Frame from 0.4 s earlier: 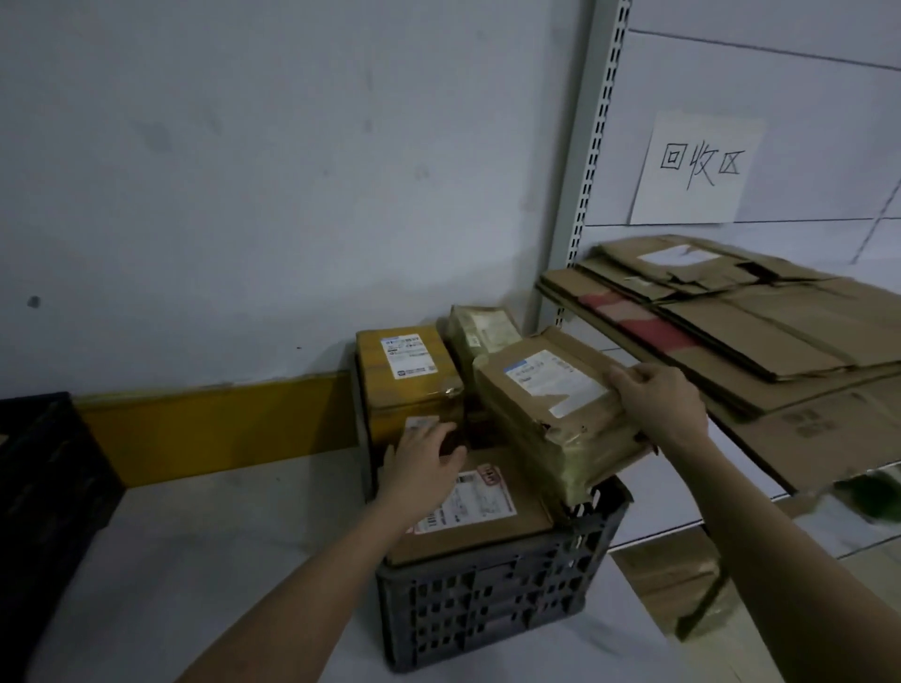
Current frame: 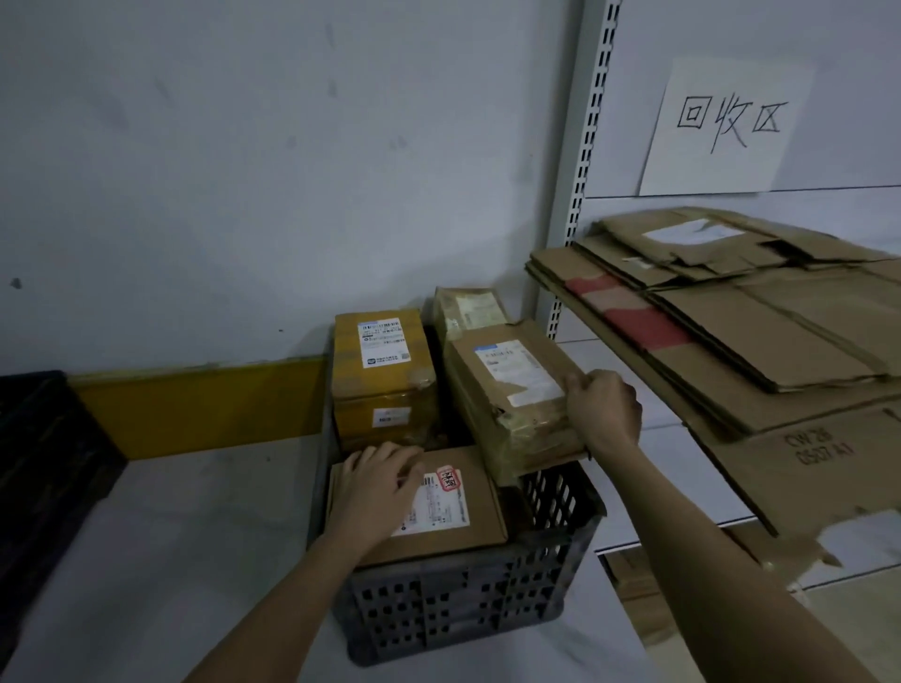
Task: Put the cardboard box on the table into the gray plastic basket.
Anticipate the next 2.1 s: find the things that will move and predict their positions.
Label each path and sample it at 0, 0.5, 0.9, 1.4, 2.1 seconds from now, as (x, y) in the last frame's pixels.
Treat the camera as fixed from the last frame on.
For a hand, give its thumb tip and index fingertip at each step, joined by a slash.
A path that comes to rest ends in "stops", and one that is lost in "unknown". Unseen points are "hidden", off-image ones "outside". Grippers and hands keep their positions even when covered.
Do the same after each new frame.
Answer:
taped brown cardboard box with white and blue label: (517, 394) (499, 370) (423, 339) (375, 323) (365, 320)
right hand: (579, 380)/(579, 406) (567, 346)/(566, 372) (494, 322)/(491, 352) (364, 311)/(392, 276) (357, 350)/(361, 305)

